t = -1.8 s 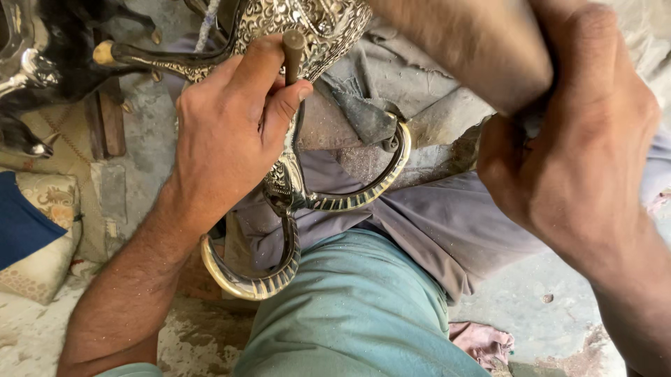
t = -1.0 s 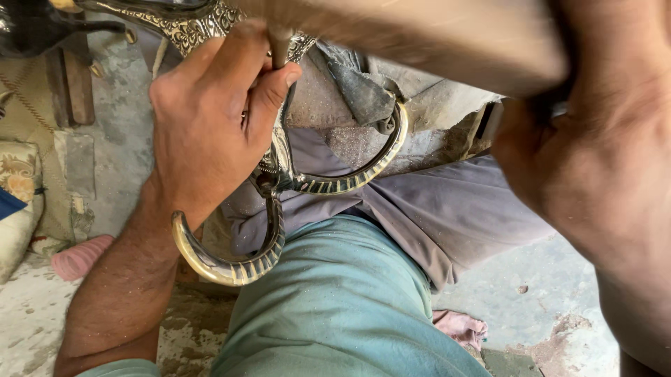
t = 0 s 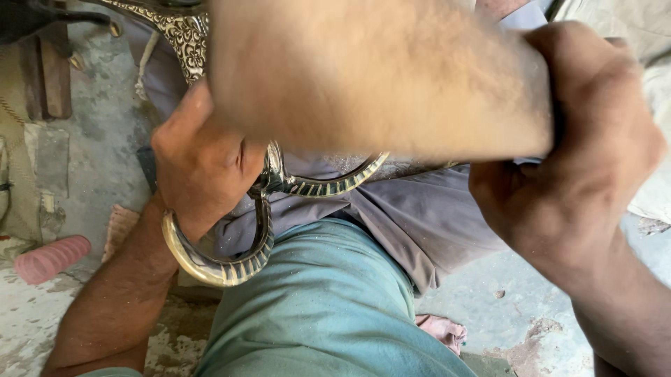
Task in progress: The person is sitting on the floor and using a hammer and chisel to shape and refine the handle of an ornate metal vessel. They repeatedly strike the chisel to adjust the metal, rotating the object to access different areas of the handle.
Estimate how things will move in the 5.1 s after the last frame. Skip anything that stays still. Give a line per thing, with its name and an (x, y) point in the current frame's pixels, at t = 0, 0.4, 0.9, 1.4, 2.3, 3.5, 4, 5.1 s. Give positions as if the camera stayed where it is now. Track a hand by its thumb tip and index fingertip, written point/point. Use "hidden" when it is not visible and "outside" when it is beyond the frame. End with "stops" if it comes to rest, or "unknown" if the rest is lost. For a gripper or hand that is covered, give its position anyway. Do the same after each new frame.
wooden mallet stick: (461, 89) (444, 120) (448, 131) (441, 113) (410, 85) (392, 94) (422, 56) (517, 102)
metal chisel: hidden hidden hidden hidden hidden hidden (253, 138) (312, 160)
engraved brass ibex figurine: (194, 31) (194, 31) (194, 31) (194, 31) (194, 31) (194, 31) (194, 31) (297, 24)
left hand: (272, 112)/(261, 93) (270, 122)/(256, 102) (271, 131)/(260, 108) (268, 124)/(253, 103) (263, 140)/(246, 133) (264, 151)/(250, 137) (262, 161)/(251, 150) (328, 185)/(311, 176)
right hand: (528, 115)/(494, 50) (524, 116)/(491, 86) (508, 132)/(481, 93) (507, 102)/(474, 73) (491, 106)/(432, 25) (457, 94)/(399, 26) (471, 108)/(405, 42) (459, 132)/(463, 110)

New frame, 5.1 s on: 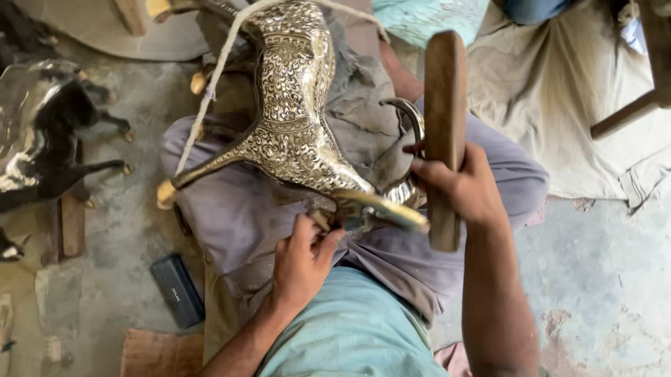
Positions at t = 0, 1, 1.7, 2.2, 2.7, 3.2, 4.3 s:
wooden mallet stick: (445, 141) (480, 210) (483, 198) (471, 228) (471, 200) (463, 203) (498, 164)
metal chisel: (319, 221) (416, 151) (415, 165) (410, 178) (393, 184) (385, 193) (402, 151)
engraved brass ibex figurine: (294, 131) (310, 103) stops
left hand: (336, 236)/(321, 233) (411, 176)/(409, 154) (404, 186)/(412, 162) (407, 197)/(409, 172) (382, 193)/(391, 180) (359, 196)/(386, 185) (405, 175)/(401, 150)
right hand: (417, 169)/(414, 155) (464, 243)/(486, 211) (476, 236)/(494, 204) (470, 251)/(492, 214) (469, 225)/(481, 192) (469, 220)/(476, 187) (505, 191)/(510, 163)

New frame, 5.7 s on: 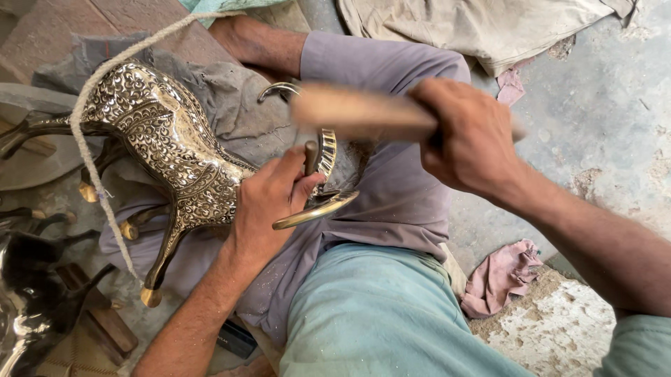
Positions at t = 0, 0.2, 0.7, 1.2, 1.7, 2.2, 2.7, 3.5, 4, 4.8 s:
wooden mallet stick: (407, 117) (410, 113) (414, 127) (416, 130) (407, 115) (408, 121) (405, 150) (410, 161) (388, 177) (398, 170)
metal chisel: (310, 160) (310, 161) (310, 167) (309, 173) (307, 173) (305, 175) (308, 199) (336, 156) (331, 166) (322, 173)
left hand: (324, 176)/(308, 152) (322, 177)/(307, 154) (320, 182)/(305, 161) (316, 187)/(307, 160) (316, 190)/(303, 166) (312, 192)/(306, 168) (305, 208)/(300, 193) (328, 177)/(327, 154) (318, 179)/(325, 159) (304, 178)/(324, 164)
right hand: (431, 133)/(417, 103) (432, 134)/(423, 106) (433, 132)/(417, 105) (435, 133)/(423, 107) (433, 140)/(414, 117) (422, 142)/(412, 112) (419, 147)/(409, 124) (394, 207)/(408, 169) (389, 204)/(410, 174) (395, 193)/(415, 166)

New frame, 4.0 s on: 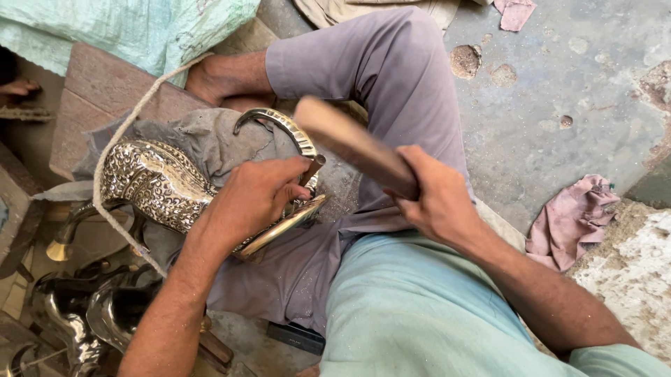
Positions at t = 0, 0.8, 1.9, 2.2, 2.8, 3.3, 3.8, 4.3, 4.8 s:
wooden mallet stick: (377, 162) (383, 153) (377, 151) (388, 156) hidden hidden hidden (360, 157) (298, 235)
metal chisel: (311, 172) (306, 180) (298, 188) (280, 206) (175, 331) (254, 268) (247, 266) (275, 229) hidden
left hand: (303, 188)/(303, 167) (292, 190)/(304, 172) (294, 207)/(291, 184) (289, 213)/(281, 201) (181, 314)/(168, 323) (268, 260)/(253, 260) (255, 253)/(242, 257) (287, 219)/(274, 223) (288, 209)/(277, 219)
right hand: (387, 189)/(398, 153) (387, 177)/(398, 144) (396, 164)/(391, 136) (420, 166)/(403, 137) (434, 122)/(436, 92) (465, 112)/(467, 88) (424, 164)/(437, 151) (422, 195)/(388, 185) (313, 230)/(279, 226)

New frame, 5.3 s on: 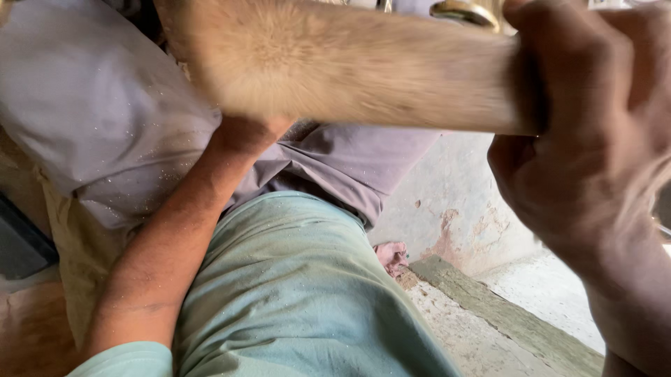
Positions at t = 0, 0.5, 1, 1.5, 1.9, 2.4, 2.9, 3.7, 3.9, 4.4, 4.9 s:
wooden mallet stick: (461, 79) (438, 89) (423, 85) (439, 82) (393, 91) (405, 86) (444, 75) (451, 73) (462, 57) (463, 56) (468, 51)
left hand: (319, 42)/(311, 25) (310, 55)/(305, 38) (309, 53)/(306, 41) (322, 66)/(309, 36) (322, 53)/(313, 29) (320, 63)/(305, 43) (319, 80)/(308, 60) (339, 51)/(317, 45) (315, 43)/(313, 24) (324, 63)/(312, 28) (310, 36)/(311, 14)
right hand: (518, 69)/(514, 42) (513, 89)/(512, 67) (506, 97)/(508, 75) (499, 99)/(504, 79) (488, 91)/(498, 70) (482, 94)/(495, 75) (495, 61)/(511, 40) (490, 27)/(522, 19) (499, 36)/(537, 19) (501, 6)/outside (507, 16)/(528, 6)

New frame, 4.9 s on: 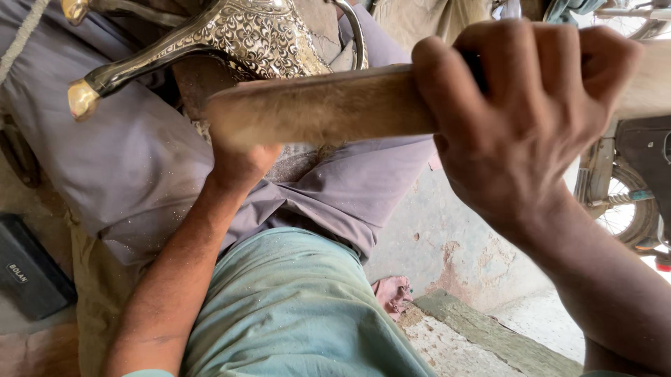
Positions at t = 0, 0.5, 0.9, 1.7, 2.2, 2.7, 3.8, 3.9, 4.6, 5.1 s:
wooden mallet stick: (409, 102) (409, 101) (389, 114) (421, 107) (383, 150) (372, 142) (396, 98) (387, 94) (384, 95) (382, 104)
left hand: (294, 97)/(292, 81) (284, 103)/(285, 90) (290, 103)/(286, 84) (290, 115)/(274, 83) (303, 93)/(293, 80) (284, 96)/(281, 90) (251, 101)/(248, 87) (247, 100)/(243, 87) (259, 96)/(251, 89) (252, 98)/(243, 80)
right hand: (432, 76)/(446, 69) (432, 73)/(449, 61) (420, 84)/(438, 64) (447, 104)/(458, 89) (439, 94)/(441, 72) (441, 109)/(444, 85) (450, 98)/(451, 77) (454, 95)/(454, 73) (464, 93)/(459, 69) (465, 113)/(459, 87)

